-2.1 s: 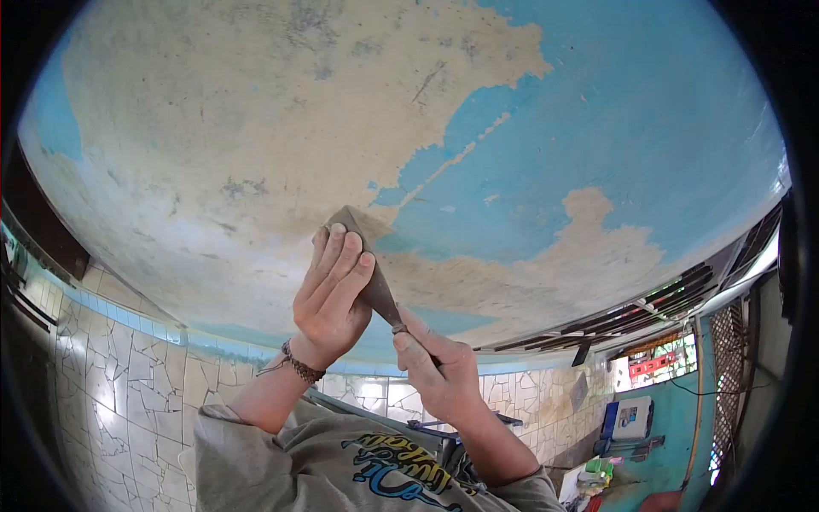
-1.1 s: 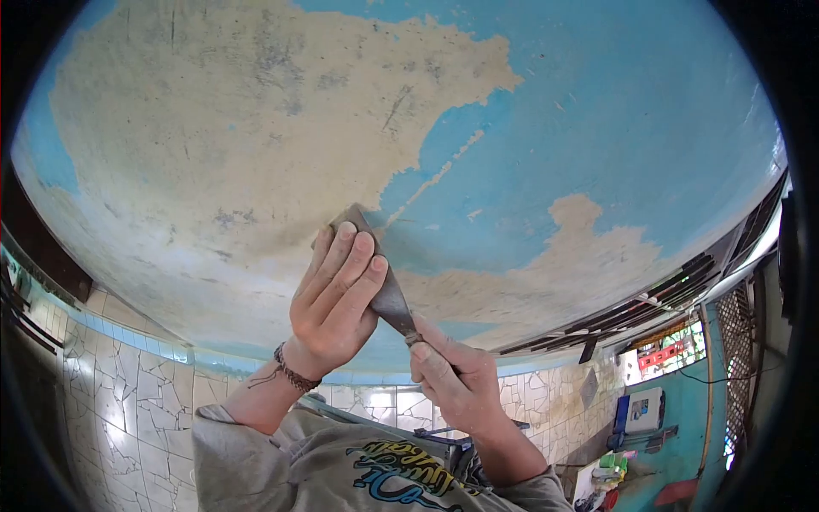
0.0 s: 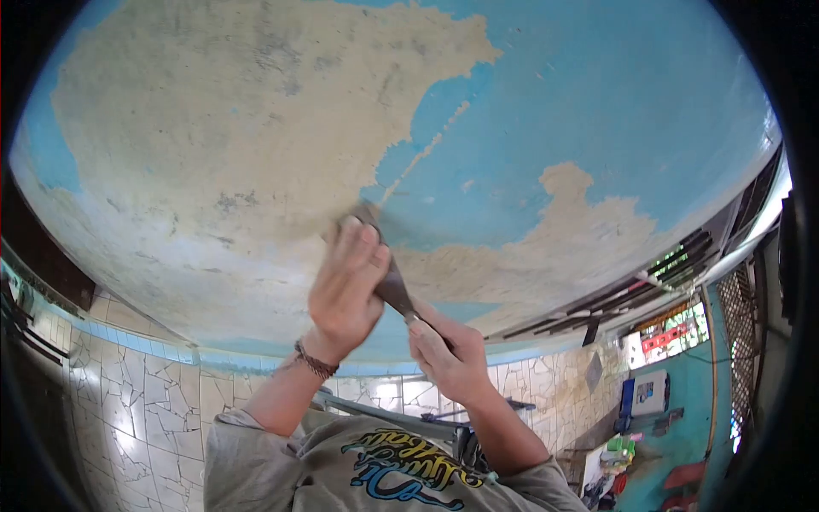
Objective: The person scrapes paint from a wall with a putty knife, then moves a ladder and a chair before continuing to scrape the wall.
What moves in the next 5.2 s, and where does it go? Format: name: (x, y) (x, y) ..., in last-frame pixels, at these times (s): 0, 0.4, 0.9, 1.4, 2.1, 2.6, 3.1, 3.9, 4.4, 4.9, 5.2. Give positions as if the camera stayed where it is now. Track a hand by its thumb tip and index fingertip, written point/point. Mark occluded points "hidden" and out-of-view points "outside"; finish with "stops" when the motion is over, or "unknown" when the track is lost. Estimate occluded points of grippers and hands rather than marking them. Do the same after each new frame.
metal putty knife with cream handle: (395, 289) (411, 302) (424, 289) (430, 291) (421, 275) (427, 283) (429, 280) (423, 281) stops
left hand: (365, 265)/(381, 247) (384, 288)/(399, 260) (394, 275)/(409, 251) (403, 274)/(414, 250) (392, 255)/(403, 235) (394, 268)/(411, 246) (395, 262)/(414, 240) (382, 260)/(398, 237) (386, 270)/(403, 246) stops
right hand: (410, 330)/(402, 298) (440, 364)/(423, 313) (449, 341)/(437, 303) (455, 343)/(442, 306) (452, 318)/(436, 289) (458, 325)/(442, 298) (464, 323)/(446, 292) (451, 326)/(436, 296) stops

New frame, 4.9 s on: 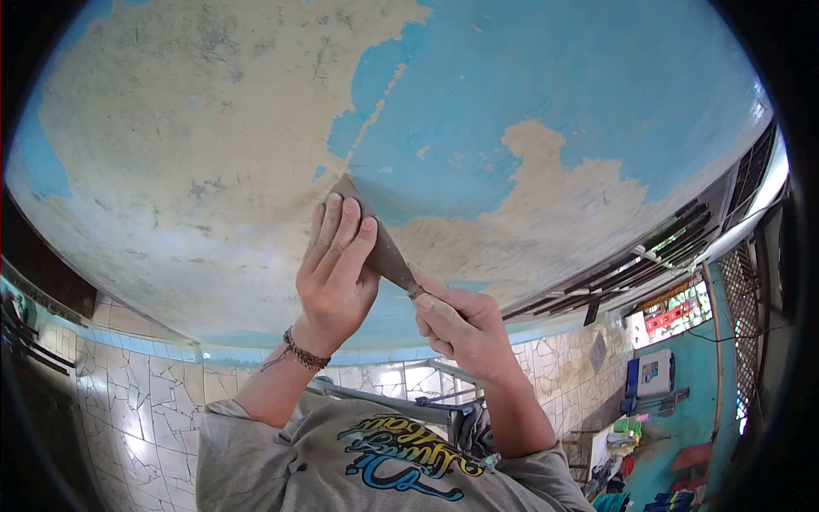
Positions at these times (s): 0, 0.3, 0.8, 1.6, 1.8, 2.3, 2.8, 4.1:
metal putty knife with cream handle: (390, 259) (388, 257) (381, 259) (366, 263) (362, 262) (350, 262) (341, 257) (343, 272)
left hand: (353, 246)/(367, 218) (350, 248)/(365, 218) (349, 247)/(360, 222) (331, 251)/(344, 223) (331, 253)/(345, 224) (323, 248)/(333, 220) (312, 247)/(323, 218) (311, 265)/(326, 234)
right hand: (422, 302)/(407, 276) (422, 300)/(406, 273) (414, 302)/(398, 273) (396, 308)/(385, 278) (392, 305)/(380, 275) (378, 309)/(369, 277) (372, 303)/(362, 273) (360, 319)/(347, 301)

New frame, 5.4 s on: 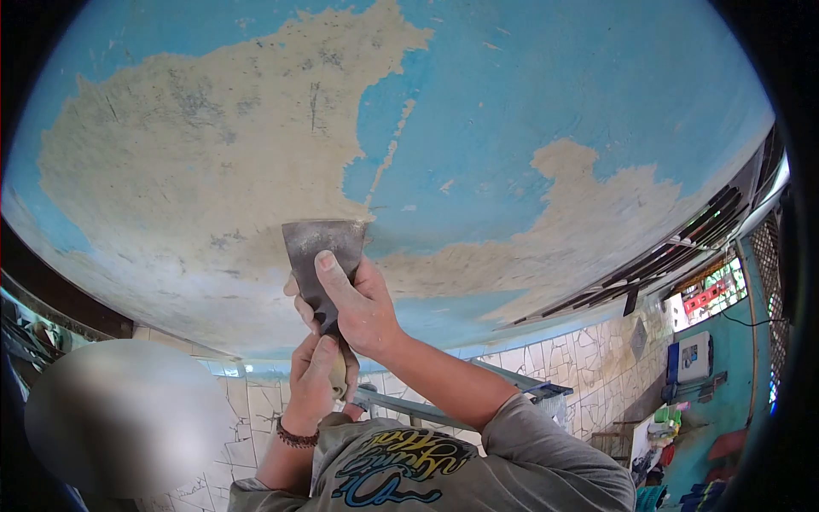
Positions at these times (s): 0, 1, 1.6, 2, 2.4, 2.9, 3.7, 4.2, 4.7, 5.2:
metal putty knife with cream handle: (321, 288) (317, 273) (318, 281) (317, 271) (317, 275) (319, 262) (323, 276) (326, 255) (326, 247) (317, 256)
left hand: (319, 333)/(344, 343) (320, 325)/(343, 334) (323, 329)/(348, 336) (327, 322)/(350, 329) (328, 323)/(350, 331) (330, 315)/(352, 328) (336, 324)/(359, 340) (341, 312)/(366, 327) (340, 313)/(360, 331) (332, 312)/(355, 334)
right hand: (323, 248)/(301, 267) (320, 227)/(296, 254) (318, 232)/(297, 263) (318, 215)/(296, 246) (316, 223)/(296, 254) (322, 204)/(297, 244) (327, 206)/(301, 237) (331, 189)/(303, 218) (323, 177)/(297, 203) (315, 186)/(294, 219)

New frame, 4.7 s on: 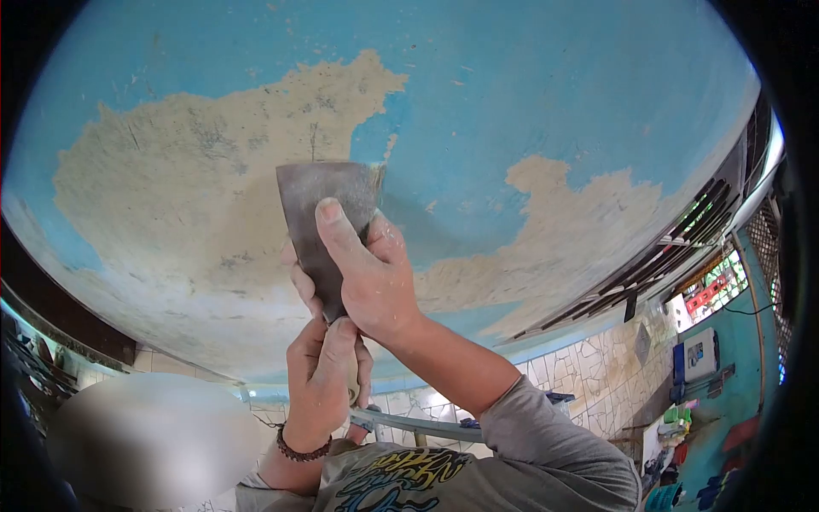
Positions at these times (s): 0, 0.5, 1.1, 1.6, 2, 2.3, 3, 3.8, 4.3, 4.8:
metal putty knife with cream handle: (328, 262) (319, 271) (313, 265) (311, 290) (314, 273) (314, 276) (306, 298) (305, 297) (309, 287) (312, 284)
left hand: (341, 321)/(360, 339) (334, 321)/(355, 342) (323, 321)/(345, 343) (327, 330)/(346, 350) (325, 325)/(346, 343) (327, 324)/(347, 341) (320, 334)/(340, 350) (321, 335)/(340, 349) (321, 329)/(343, 341) (327, 325)/(344, 341)
right hand: (323, 202)/(301, 225) (317, 210)/(299, 239) (307, 201)/(290, 237) (309, 233)/(293, 262) (312, 216)/(295, 240) (316, 223)/(295, 242) (303, 244)/(286, 269) (305, 242)/(290, 263) (310, 235)/(293, 253) (313, 231)/(294, 251)

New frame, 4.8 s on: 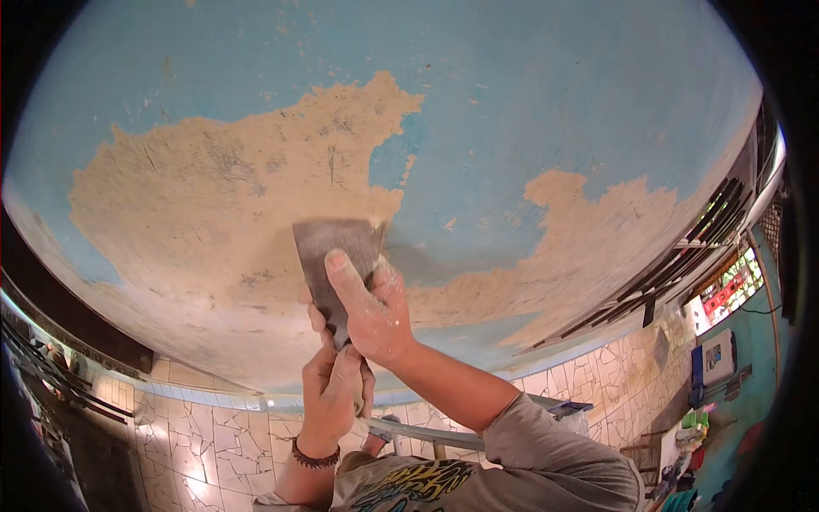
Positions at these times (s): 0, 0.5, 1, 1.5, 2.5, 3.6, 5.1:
metal putty knife with cream handle: (333, 302) (343, 314) (352, 296) (415, 375) (390, 335) (363, 279) (373, 335)
left hand: (348, 342)/(365, 356) (357, 350)/(373, 361) (355, 343)/(376, 355) (366, 386)/(354, 395) (341, 308)/(334, 285) (366, 255)/(388, 223) (370, 330)/(389, 309)
right hand: (333, 251)/(315, 270) (344, 263)/(328, 279) (353, 252)/(332, 269) (418, 385)/(430, 385) (413, 385)/(385, 363) (364, 334)/(339, 308) (512, 467)/(524, 457)

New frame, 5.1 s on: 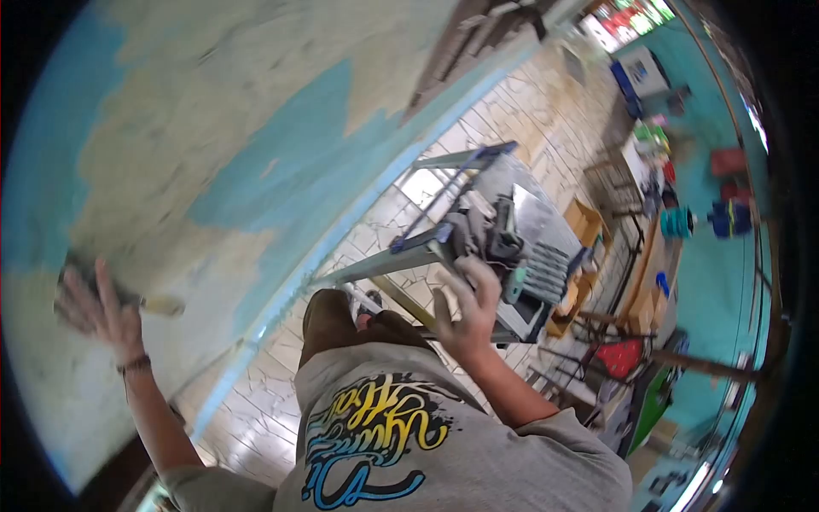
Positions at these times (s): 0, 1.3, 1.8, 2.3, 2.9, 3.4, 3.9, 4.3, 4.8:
metal putty knife with cream handle: (118, 294) (212, 352) (229, 371) (258, 385) (323, 365) (428, 399) (475, 412) (475, 412) (470, 408)
aluminium stepladder with yellow rung: (429, 253) (429, 253) (429, 253) (429, 253) (429, 253) (429, 253) (429, 253) (418, 193) (409, 215)
black bentwood chair with white seat: hidden (374, 417) (373, 415) (393, 412) (461, 410) (485, 407) (495, 416) stops
left hand: (118, 288)/(100, 257) (221, 341)/(211, 339) (229, 360)/(234, 362) (257, 375)/(260, 366) (329, 358)/(332, 345) (432, 387)/(445, 380) (482, 408)/(496, 403) (413, 301)/(392, 290) (397, 305)/(398, 306)
right hand: (442, 293)/(444, 275) (403, 462)/(410, 463) (429, 473)/(426, 465) (469, 457)/(468, 446) (531, 446)/(528, 437) (556, 423)/(553, 417) (484, 417)/(473, 406) (458, 419)/(460, 419) (451, 416)/(456, 416)

